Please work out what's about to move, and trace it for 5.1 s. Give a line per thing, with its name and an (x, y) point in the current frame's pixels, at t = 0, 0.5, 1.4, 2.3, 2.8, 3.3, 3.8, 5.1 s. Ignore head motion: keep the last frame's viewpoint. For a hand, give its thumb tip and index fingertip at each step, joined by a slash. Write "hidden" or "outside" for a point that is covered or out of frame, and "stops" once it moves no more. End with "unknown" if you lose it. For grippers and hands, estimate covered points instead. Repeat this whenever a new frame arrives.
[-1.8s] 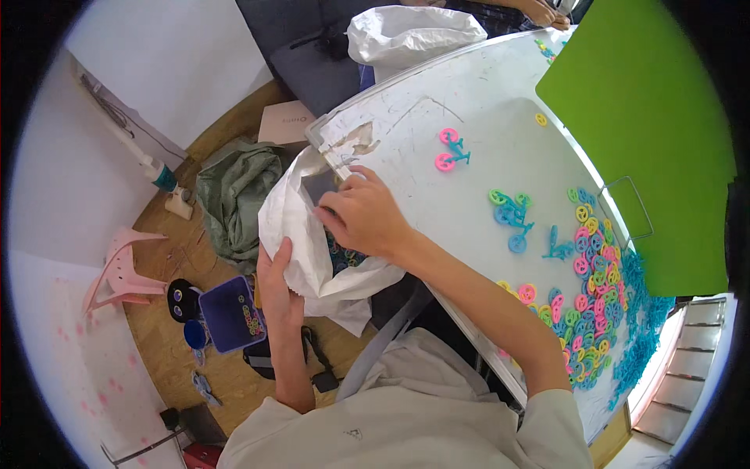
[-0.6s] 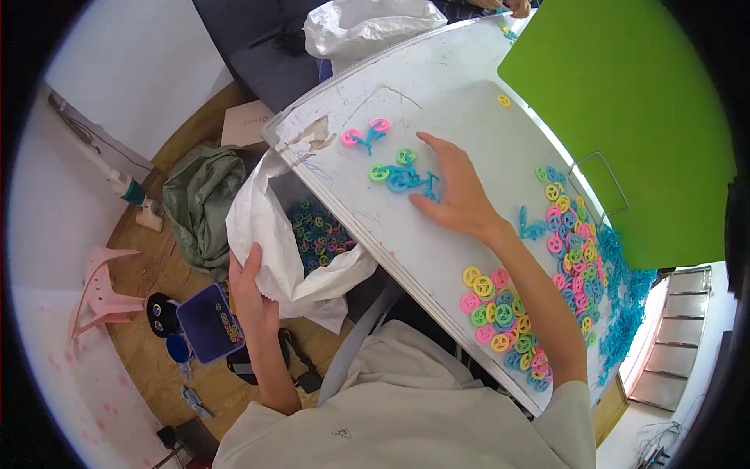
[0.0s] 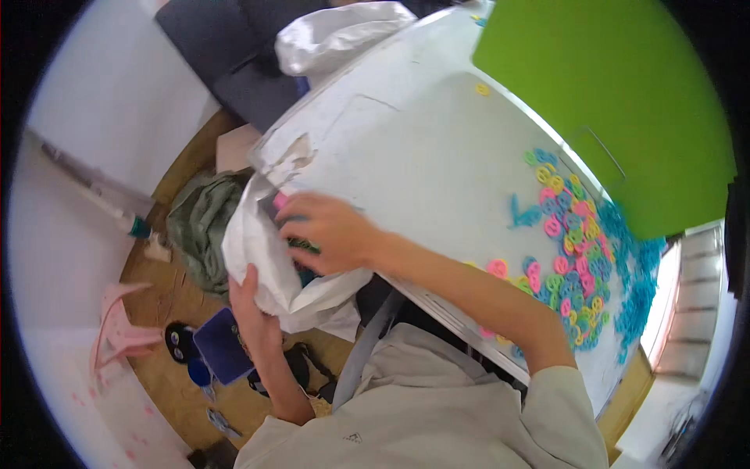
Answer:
white woven sack: (277, 270) (276, 263) (261, 272) (369, 251) stops
pile of colorful toy wheels: (568, 258) (568, 258) (568, 258) (568, 258) (560, 278) (542, 275) (536, 267) (532, 276)
pile of teal bicycle frames: (635, 276) (635, 276) (635, 276) (635, 276) (635, 276) (635, 276) (635, 276) (626, 290)
left hand: (249, 268)/(243, 251) (246, 251)/(245, 235) (231, 264)/(235, 254) (405, 274)/(378, 211) (541, 308)/(557, 255) (588, 270)/(595, 257) (584, 230)/(592, 226) (618, 260)/(618, 255)
right hand: (296, 251)/(286, 234) (309, 239)/(307, 199) (291, 257)/(285, 247) (600, 328)/(623, 309) (581, 300)/(605, 279) (596, 268)/(607, 253) (601, 264)/(603, 255) (636, 297)/(644, 296)

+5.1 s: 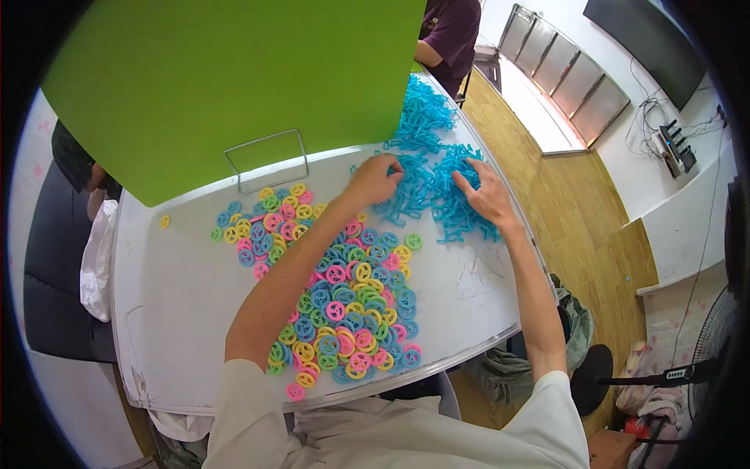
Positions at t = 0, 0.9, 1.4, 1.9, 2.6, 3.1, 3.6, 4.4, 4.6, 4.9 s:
pile of teal bicycle frames: (443, 182) (457, 217) (459, 210) (457, 211) (449, 211) (448, 212) (447, 204) stops
teal toy bicycle frame: hidden (397, 197) (385, 197) (381, 186) (322, 181) (333, 172) (335, 214) (360, 228) (345, 236) (336, 248)
yellow toy wheel: hidden hidden hidden hidden hidden hidden hidden (309, 199) (318, 245) (308, 263)
left hand: (399, 177)/(397, 171) (403, 203)/(403, 198) (393, 203)/(392, 199) (389, 192)/(387, 188) (325, 178)/(322, 178) (329, 171)/(325, 169) (321, 205)/(322, 201) (306, 204)/(308, 200) (308, 240)/(316, 233) (308, 261)/(312, 252)
right hand: (457, 177)/(471, 160) (410, 100)/(424, 85) (420, 123)/(442, 109) (438, 150)/(460, 132) (406, 147)/(406, 123) (418, 163)/(415, 139) (337, 228)/(339, 202) (346, 228)/(343, 223) (336, 240)/(335, 234) (326, 257)/(326, 250)

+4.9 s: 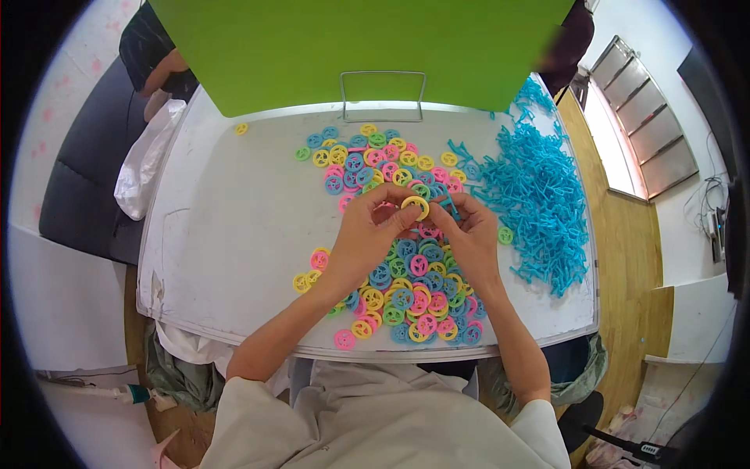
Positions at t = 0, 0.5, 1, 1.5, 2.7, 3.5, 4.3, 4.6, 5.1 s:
teal toy bicycle frame: (443, 203) (437, 210) (431, 216) (431, 212) (436, 222) (426, 212) (433, 217) (431, 219) (441, 209)
yellow toy wheel: (415, 208) (407, 211) (402, 216) (405, 212) (414, 213) hidden hidden hidden (445, 236)
left hand: (418, 206)/(419, 198) (412, 209)/(412, 205) (405, 213)/(401, 210) (411, 211)/(409, 200) (408, 206)/(417, 190) (381, 178)/(380, 161) (403, 196)/(405, 196) (399, 201)/(400, 204) (404, 205)/(417, 198)
right hand: (431, 208)/(430, 202) (428, 215)/(428, 209) (420, 221)/(421, 211) (422, 223)/(425, 202) (429, 216)/(435, 203) (432, 222)/(433, 207) (436, 222)/(437, 211) (433, 222)/(432, 214) (434, 207)/(431, 207)

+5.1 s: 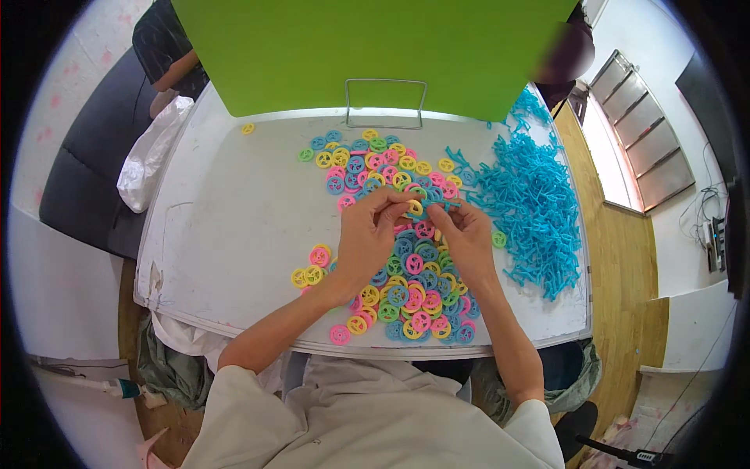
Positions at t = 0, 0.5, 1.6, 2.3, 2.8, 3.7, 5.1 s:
teal toy bicycle frame: (436, 208) (435, 209) (225, 254) stops
yellow toy wheel: (439, 233) hidden (231, 270) stops
yellow toy wheel: (414, 208) (410, 208) (211, 256) stops
teal toy bicycle frame: hidden hidden hidden hidden (478, 201) (430, 213) (423, 209)
pink toy wheel: hidden hidden hidden hidden (382, 197) (405, 214) (395, 210)
left hand: (402, 204)/(414, 198) (403, 200)/(409, 194) (335, 202)/(338, 192) (379, 204)/(383, 191) (377, 195)/(386, 187) (410, 208)/(413, 207) (402, 210)/(400, 202)
right hand: (430, 207)/(427, 208) (427, 213)/(433, 208) (487, 214)/(488, 200) (477, 212)/(487, 199) (475, 211)/(484, 194) (430, 223)/(434, 201) (421, 220)/(422, 200)

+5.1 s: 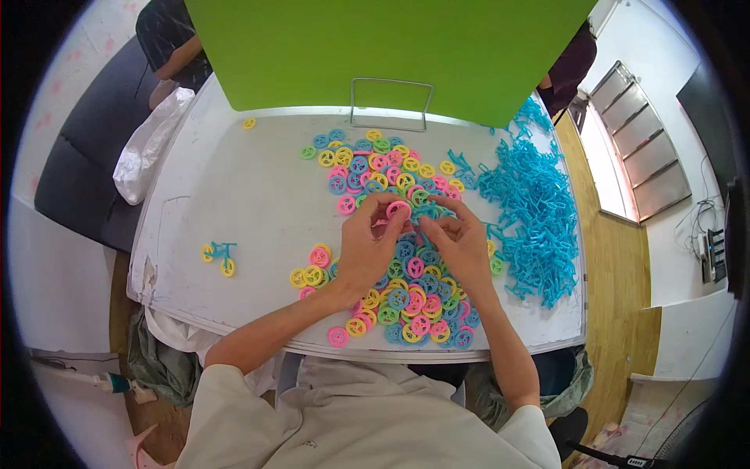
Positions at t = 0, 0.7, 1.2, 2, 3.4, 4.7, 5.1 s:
teal toy bicycle frame: (427, 212) (427, 213) (426, 212) (432, 217) (424, 222) (411, 212) (254, 220)
pink toy wheel: (398, 212) (400, 214) (402, 211) (410, 211) hidden (409, 232) (245, 231)
pink toy wheel: hidden hidden hidden hidden (398, 213) (382, 198) (306, 213)
left hand: (406, 212)/(404, 204) (407, 211)/(404, 209) (408, 212)/(407, 207) (403, 209)/(412, 197) (399, 210)/(399, 208) (375, 186)/(388, 184) (244, 186)/(250, 187)
right hand: (424, 223)/(426, 202) (426, 223)/(426, 212) (425, 221)/(426, 203) (423, 221)/(424, 216) (433, 225)/(435, 214) (434, 220)/(438, 211) (500, 230)/(505, 216)

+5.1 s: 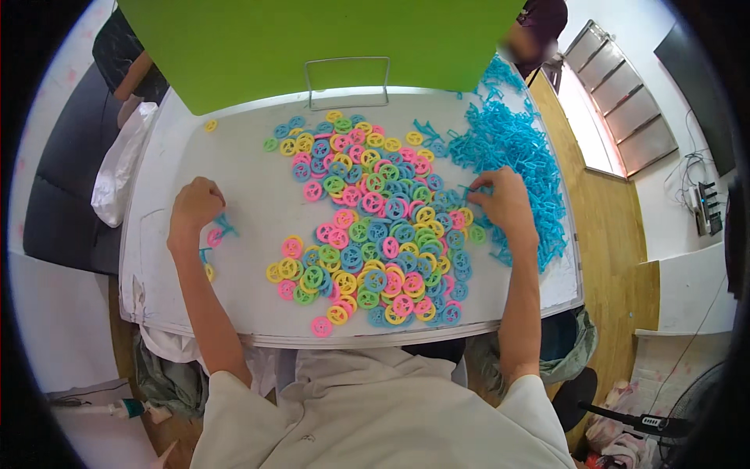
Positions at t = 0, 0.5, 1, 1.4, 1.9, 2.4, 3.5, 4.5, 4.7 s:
teal toy bicycle frame: (223, 224) (207, 245) stops
pink toy wheel: (214, 237) (209, 261) stops
pink toy wheel: (269, 208) (195, 241) stops
teal toy bicycle frame: (471, 191) (458, 175) (408, 185) (391, 194) (391, 198) (390, 198) (379, 218) (405, 189) (405, 189)
pink toy wheel: hidden (345, 220) (381, 196) (364, 198) (365, 199) (371, 190) (383, 196) hidden hidden
left hand: (210, 192)/(216, 191) (347, 216)/(342, 204) (380, 192)/(374, 190) (366, 192)/(363, 189) (367, 193)/(365, 190) (366, 188)/(367, 185) (368, 188)/(374, 185) stops
right hand: (476, 196)/(479, 182) (455, 162)/(457, 161) (401, 191)/(400, 186) (386, 201)/(389, 194) (385, 204)/(388, 195) (387, 202)/(388, 189) (391, 209)/(381, 191) (407, 196)/(403, 186) (408, 195)/(402, 183)

